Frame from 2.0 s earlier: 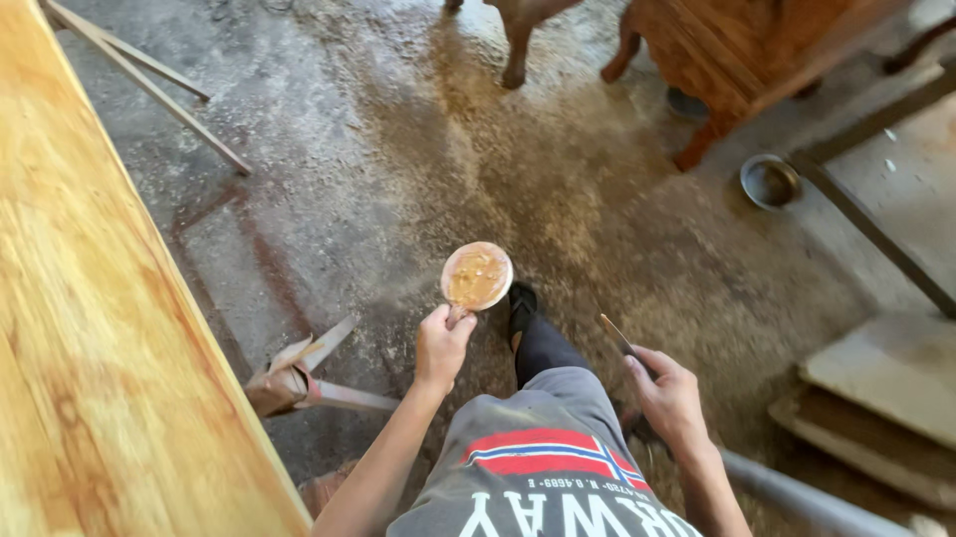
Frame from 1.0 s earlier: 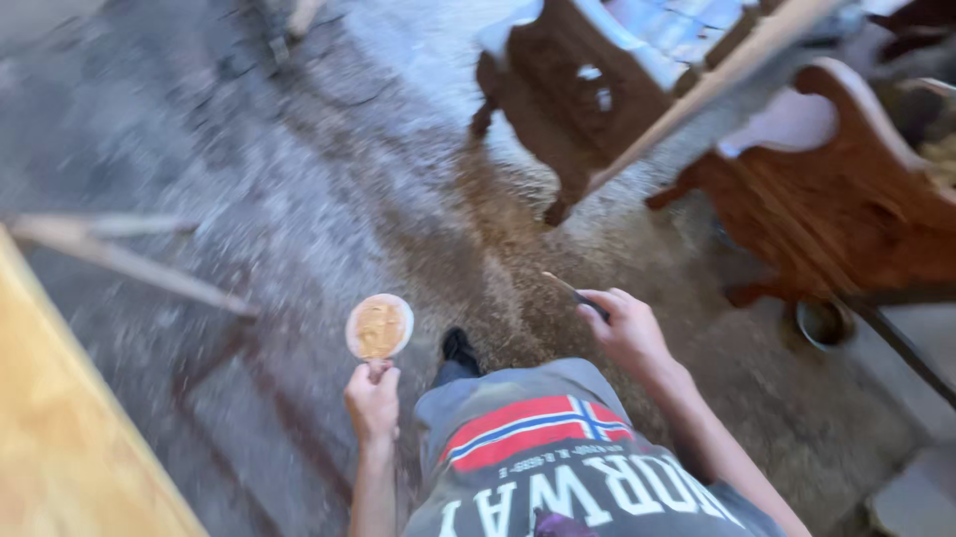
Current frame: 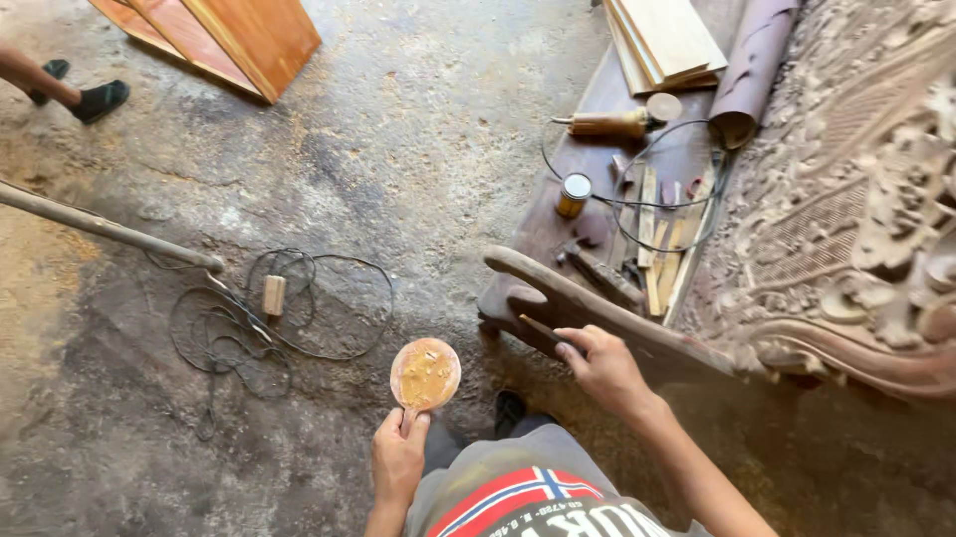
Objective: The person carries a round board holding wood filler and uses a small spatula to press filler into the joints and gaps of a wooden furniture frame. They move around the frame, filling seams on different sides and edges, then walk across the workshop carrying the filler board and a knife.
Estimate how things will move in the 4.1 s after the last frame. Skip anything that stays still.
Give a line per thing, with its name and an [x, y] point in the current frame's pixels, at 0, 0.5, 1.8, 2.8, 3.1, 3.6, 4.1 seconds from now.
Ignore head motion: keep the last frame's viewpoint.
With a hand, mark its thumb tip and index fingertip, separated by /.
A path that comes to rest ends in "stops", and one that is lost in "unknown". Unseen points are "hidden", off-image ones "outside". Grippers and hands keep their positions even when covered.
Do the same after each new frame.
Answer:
round wooden filler board with handle: [426, 376] [367, 246] outside outside outside outside outside
small dark-handled putty knife: [551, 334] [506, 270] [554, 52] outside outside outside outside
left hand: [423, 415]/[413, 432] [353, 281]/[344, 288] [383, 11]/[385, 23] outside outside outside outside
right hand: [560, 350]/[560, 333] [504, 283]/[511, 272] [546, 57]/[557, 55] outside outside outside outside

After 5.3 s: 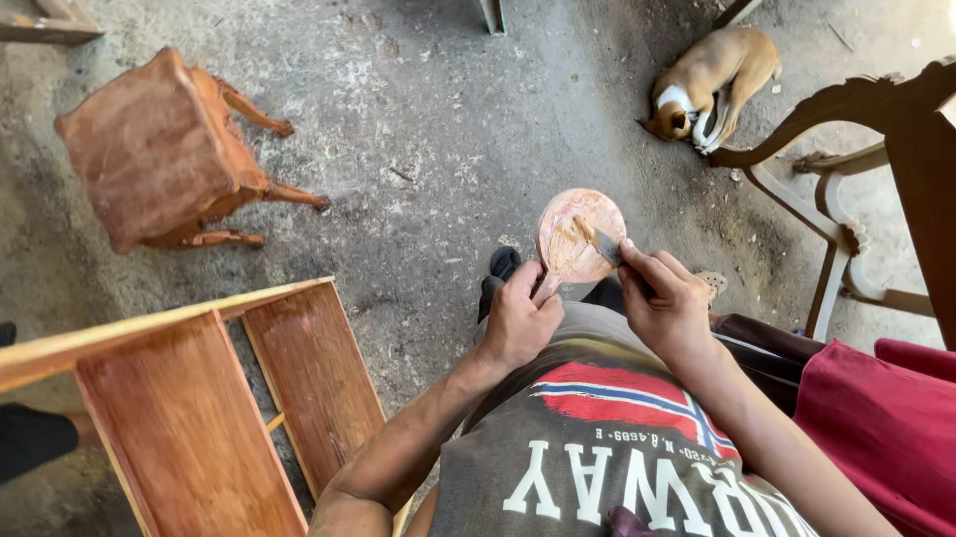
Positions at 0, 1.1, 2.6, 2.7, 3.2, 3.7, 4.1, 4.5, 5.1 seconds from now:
round wooden filler board with handle: [580, 237] [746, 28] [876, 18] [871, 21] [817, 10] [633, 44] [505, 169] [455, 203] [503, 63]
small dark-handled putty knife: [611, 252] [941, 150] outside outside [938, 39] [727, 8] [575, 126] [496, 156] [635, 19]
left hand: [554, 292]/[554, 275] [711, 45]/[702, 73] [855, 38]/[832, 44] [849, 44]/[829, 48] [804, 49]/[774, 57] [654, 86]/[627, 100] [537, 197]/[525, 207] [488, 225]/[482, 234] [492, 106]/[484, 103]
right hand: [625, 266]/[624, 241] [931, 171]/[951, 157] outside outside [945, 58]/[945, 52] [749, 16]/[743, 5] [597, 122]/[584, 112] [517, 147]/[503, 142] [658, 62]/[658, 37]

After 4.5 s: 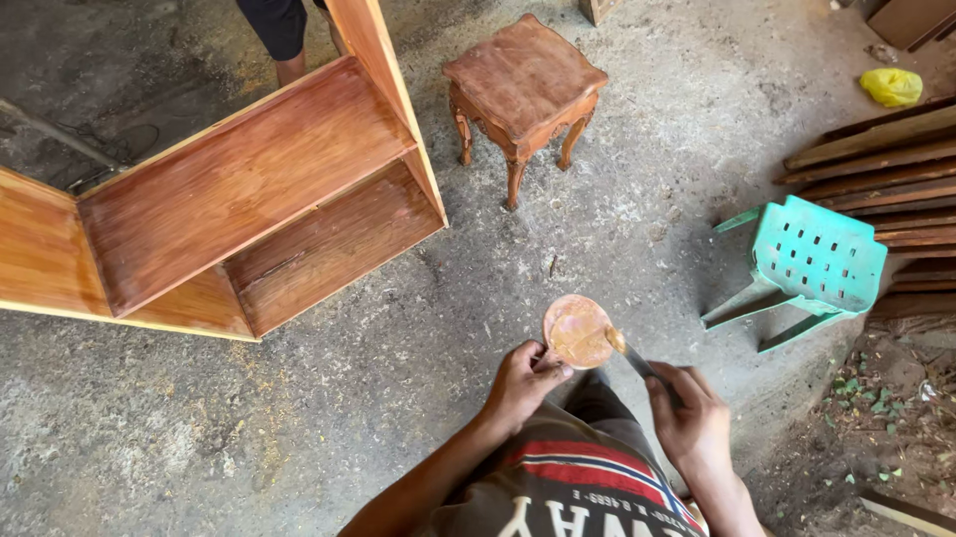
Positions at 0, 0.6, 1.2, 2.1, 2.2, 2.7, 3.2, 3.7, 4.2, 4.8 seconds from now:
round wooden filler board with handle: [578, 333] [713, 348] outside outside outside outside outside outside outside outside
small dark-handled putty knife: [636, 362] [805, 469] outside outside outside outside outside outside outside outside
left hand: [567, 368]/[556, 364] [673, 347]/[672, 338] [748, 535]/[750, 533] outside outside outside outside outside outside outside
right hand: [652, 380]/[651, 366] [775, 504]/[798, 497] outside unknown

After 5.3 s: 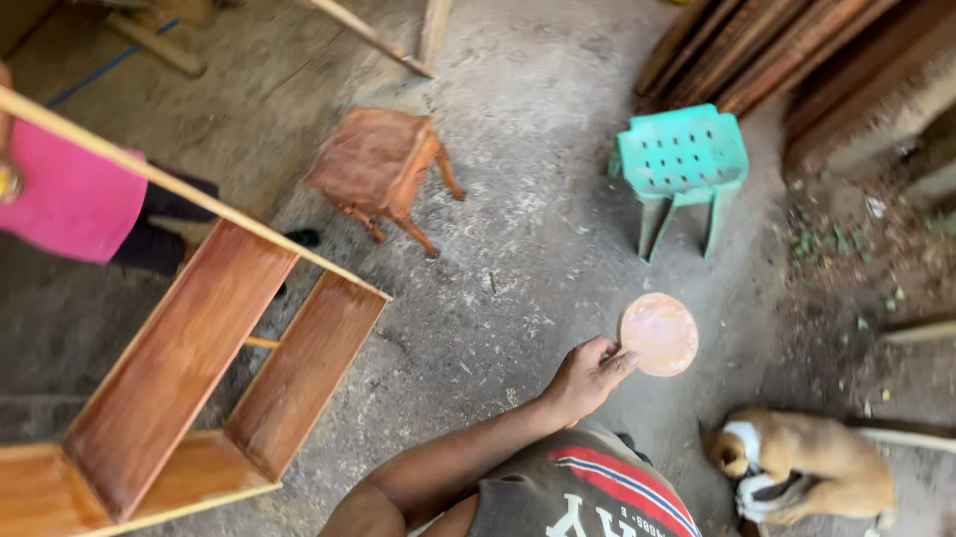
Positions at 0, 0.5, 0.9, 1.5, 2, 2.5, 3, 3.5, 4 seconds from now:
round wooden filler board with handle: [657, 336] [474, 349] [453, 277] [423, 135] [381, 13] outside outside outside outside
small dark-handled putty knife: outside [600, 354] [581, 261] [475, 97] outside outside outside outside outside
left hand: [635, 359]/[622, 367] [464, 391]/[461, 389] [452, 314]/[447, 316] [432, 162]/[427, 165] [388, 40]/[385, 42] [372, 1]/outside outside outside outside
right hand: [789, 419]/[799, 413] [614, 371]/[617, 358] [589, 271]/[590, 260] [489, 95]/[480, 89] outside outside outside outside outside

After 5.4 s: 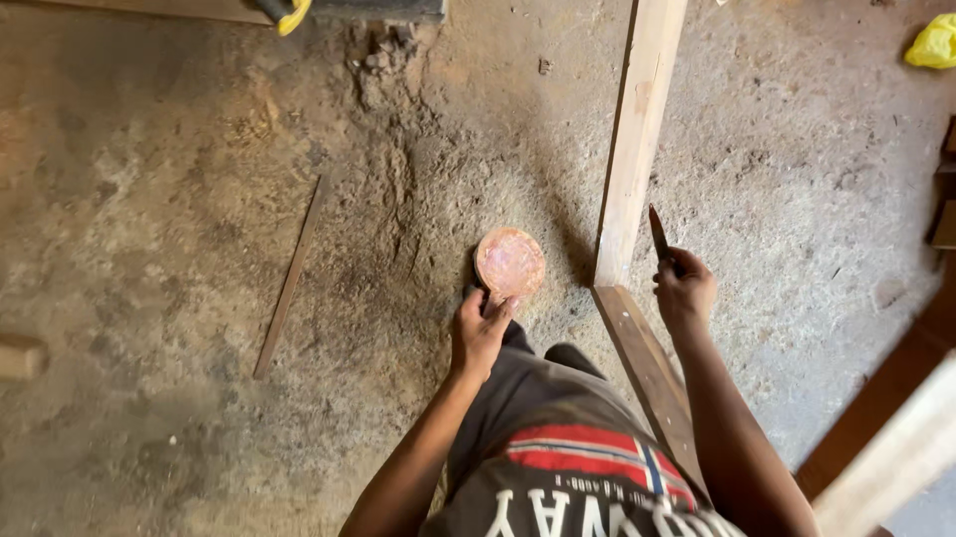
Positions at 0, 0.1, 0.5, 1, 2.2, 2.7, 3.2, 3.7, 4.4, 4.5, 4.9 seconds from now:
round wooden filler board with handle: [509, 264] [522, 220] [591, 92] [633, 88] stops
small dark-handled putty knife: [660, 242] [673, 202] [671, 102] [675, 63] [684, 64] [663, 89] [666, 67] [675, 66] [660, 97] [671, 99] [669, 86]
left hand: [522, 291]/[506, 294] [538, 237]/[521, 243] [614, 82]/[594, 103] [649, 87]/[632, 99] [645, 101]/[631, 106] [640, 98]/[627, 103] stops
right hand: [657, 238]/[655, 225] [671, 194]/[670, 184] [673, 90]/[671, 84] [675, 52]/[679, 31] [692, 40]/[689, 43] [668, 72]/[670, 77] [667, 54]/[669, 32] [678, 64]/[674, 43] [664, 88]/[658, 74] [674, 86]/[672, 78] unknown

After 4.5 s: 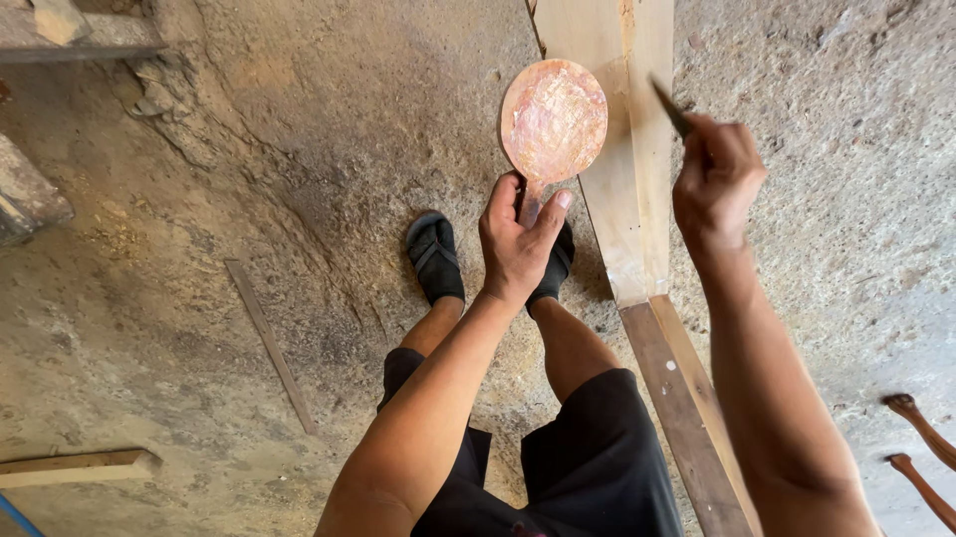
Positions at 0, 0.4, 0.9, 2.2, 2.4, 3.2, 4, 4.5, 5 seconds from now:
round wooden filler board with handle: [553, 122] [552, 120] [559, 120] [459, 121] [433, 134] [403, 143] [474, 135] [555, 143] [557, 136]
small dark-handled putty knife: [674, 113] [661, 85] [641, 41] hidden hidden outside [666, 34] [641, 34] [640, 48]
left hand: [581, 161]/[555, 151] [582, 158]/[557, 146] [586, 160]/[561, 145] [499, 122]/[473, 130] [467, 124]/[449, 136] [433, 141]/[418, 140] [507, 163]/[484, 150] [581, 184]/[554, 170] [572, 185]/[554, 166]

